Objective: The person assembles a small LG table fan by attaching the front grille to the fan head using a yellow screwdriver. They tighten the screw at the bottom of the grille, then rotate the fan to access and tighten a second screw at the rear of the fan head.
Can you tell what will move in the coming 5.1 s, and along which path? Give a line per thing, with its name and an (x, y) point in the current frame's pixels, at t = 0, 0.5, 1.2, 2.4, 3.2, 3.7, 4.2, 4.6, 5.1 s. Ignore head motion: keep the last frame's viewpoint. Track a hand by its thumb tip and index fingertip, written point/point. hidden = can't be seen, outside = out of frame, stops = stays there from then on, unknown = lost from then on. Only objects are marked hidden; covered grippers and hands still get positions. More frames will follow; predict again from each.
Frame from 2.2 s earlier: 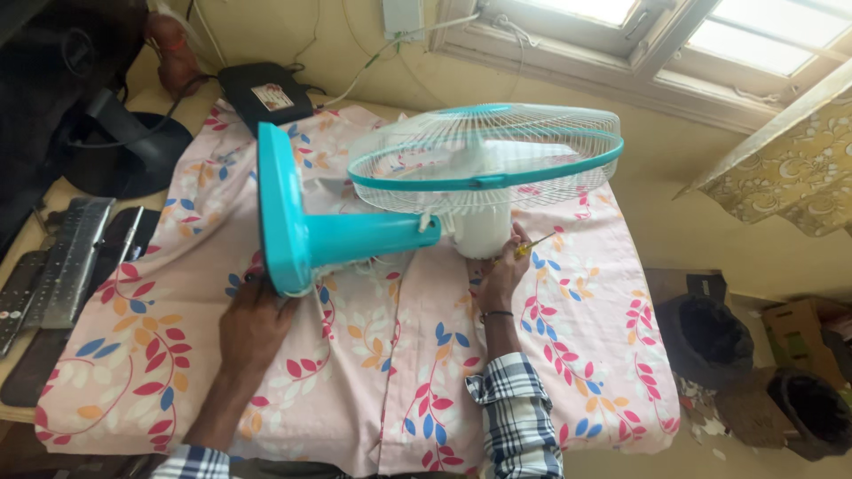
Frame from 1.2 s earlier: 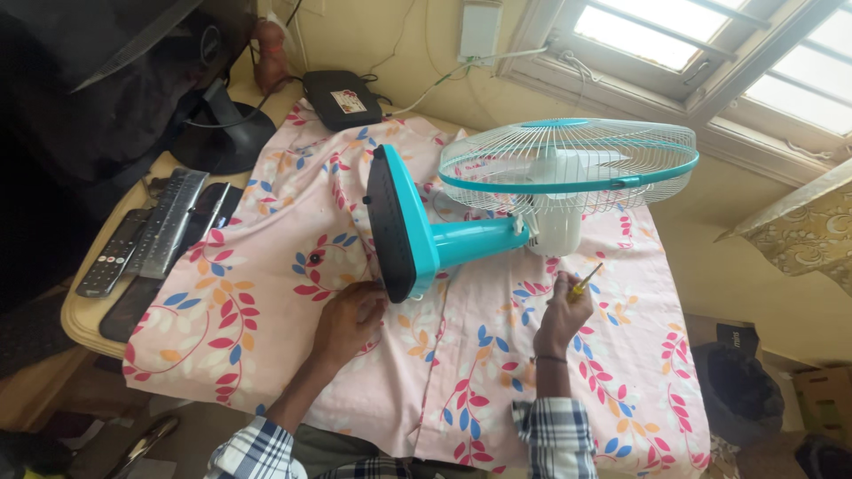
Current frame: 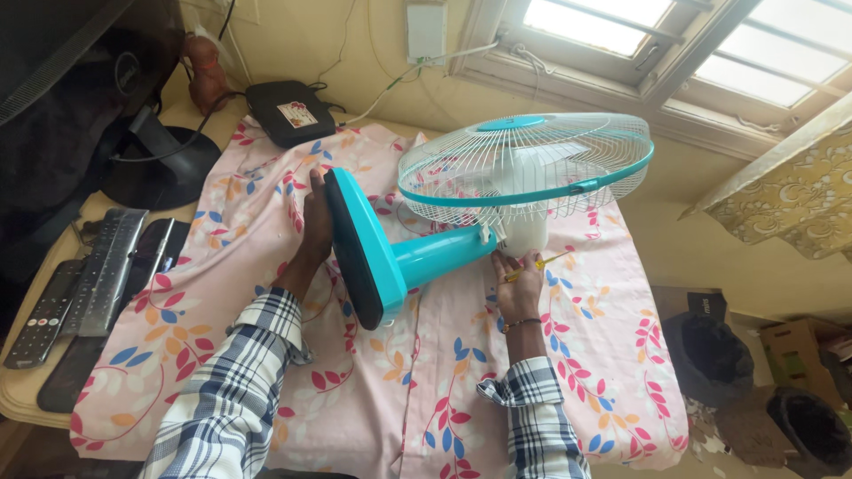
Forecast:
teal and white table fan: (489, 213) (505, 212) (512, 226) (534, 219) (519, 218) (505, 214) (468, 202) stops
yellow screwdriver: (535, 266) (558, 244) (485, 362) (506, 339) (538, 259) (555, 213) (541, 251) (529, 281) (514, 320)
left hand: (312, 172)/(347, 192) (350, 199)/(373, 225) (361, 220)/(383, 220) (363, 215)/(382, 215) (375, 216)/(380, 236) (355, 227)/(376, 236) (310, 233)/(338, 236) (303, 234)/(333, 242) (304, 234)/(333, 248)
right hand: (535, 249)/(525, 247) (552, 229)/(540, 223) (464, 344)/(503, 306) (491, 321)/(506, 292) (557, 193)/(547, 195) (538, 195)/(537, 195) (502, 180)/(497, 177) (502, 176)/(495, 178) (500, 298)/(491, 282)

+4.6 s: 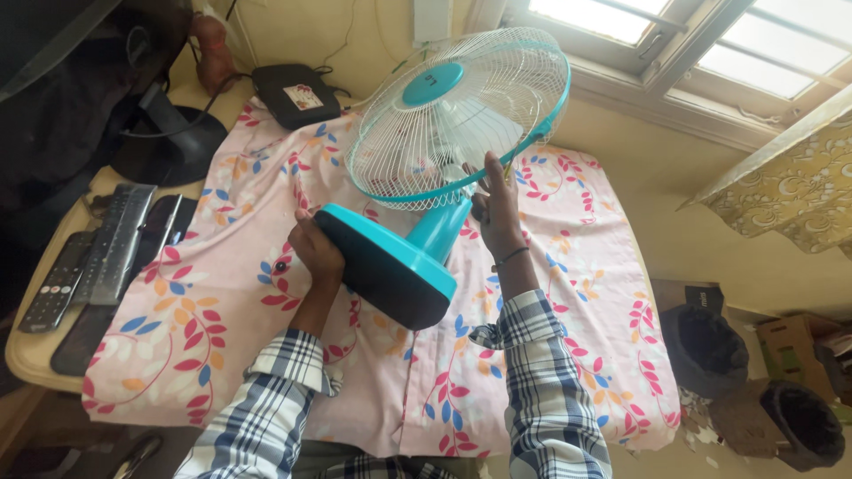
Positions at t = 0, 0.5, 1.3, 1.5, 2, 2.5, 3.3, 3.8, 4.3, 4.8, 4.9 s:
teal and white table fan: (453, 180) (453, 176) (470, 175) (490, 170) (498, 169) (492, 169) (485, 179) (487, 181) (488, 183) (476, 178) (476, 178)
yellow screwdriver: (517, 261) (502, 298) (511, 312) (521, 313) (493, 302) (455, 300) (469, 302) (450, 307) (446, 318) (446, 321) (439, 325)
small black rubber foot: (281, 266) (281, 266) (281, 266) (281, 266) (281, 266) (281, 266) (281, 266) (281, 266) (275, 264) (294, 252) (296, 249)
left hand: (299, 211)/(330, 221) (301, 211)/(330, 227) (449, 187)/(425, 181) (493, 182)/(460, 169) (384, 206)/(388, 194) (371, 205)/(389, 209) (379, 232)/(405, 225) (370, 227)/(385, 217) (283, 269)/(278, 254) (289, 253)/(293, 248) (289, 252)/(294, 248)
right hand: (492, 158)/(488, 161) (488, 276)/(481, 262) (487, 298)/(503, 277) (505, 296)/(507, 290) (478, 289)/(483, 287) (440, 288)/(457, 277) (454, 295)/(480, 285) (435, 298)/(464, 284) (430, 310)/(478, 279) (429, 332)/(459, 308) (429, 333)/(446, 320)

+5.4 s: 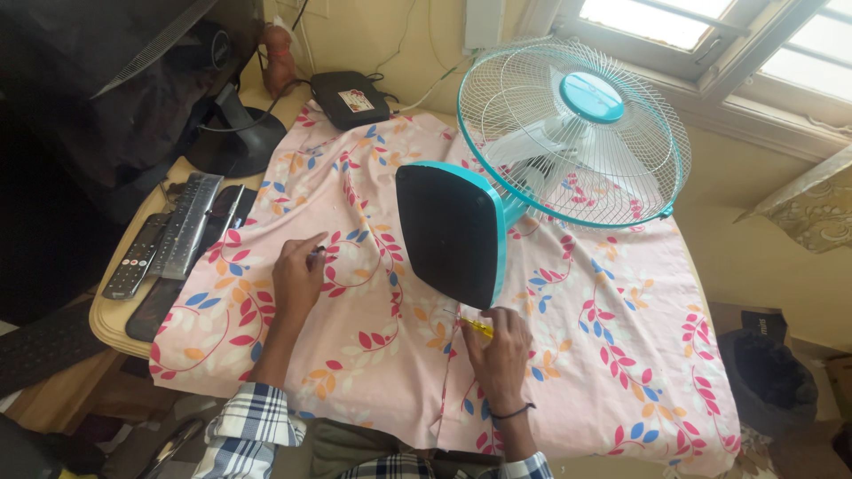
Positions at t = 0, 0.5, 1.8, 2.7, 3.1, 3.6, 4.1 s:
small black rubber foot: (319, 249) hidden (396, 253) (398, 239) (405, 248) stops
left hand: (322, 252)/(324, 234) (334, 256)/(332, 251) (386, 247)/(390, 247) (388, 246)/(389, 235) (397, 254)/(398, 245) stops
right hand: (465, 322)/(484, 315) (475, 310)/(486, 321) (409, 256)/(405, 241) (415, 263)/(413, 256) (412, 262)/(411, 255) (414, 255)/(416, 253) (412, 255)/(412, 243)

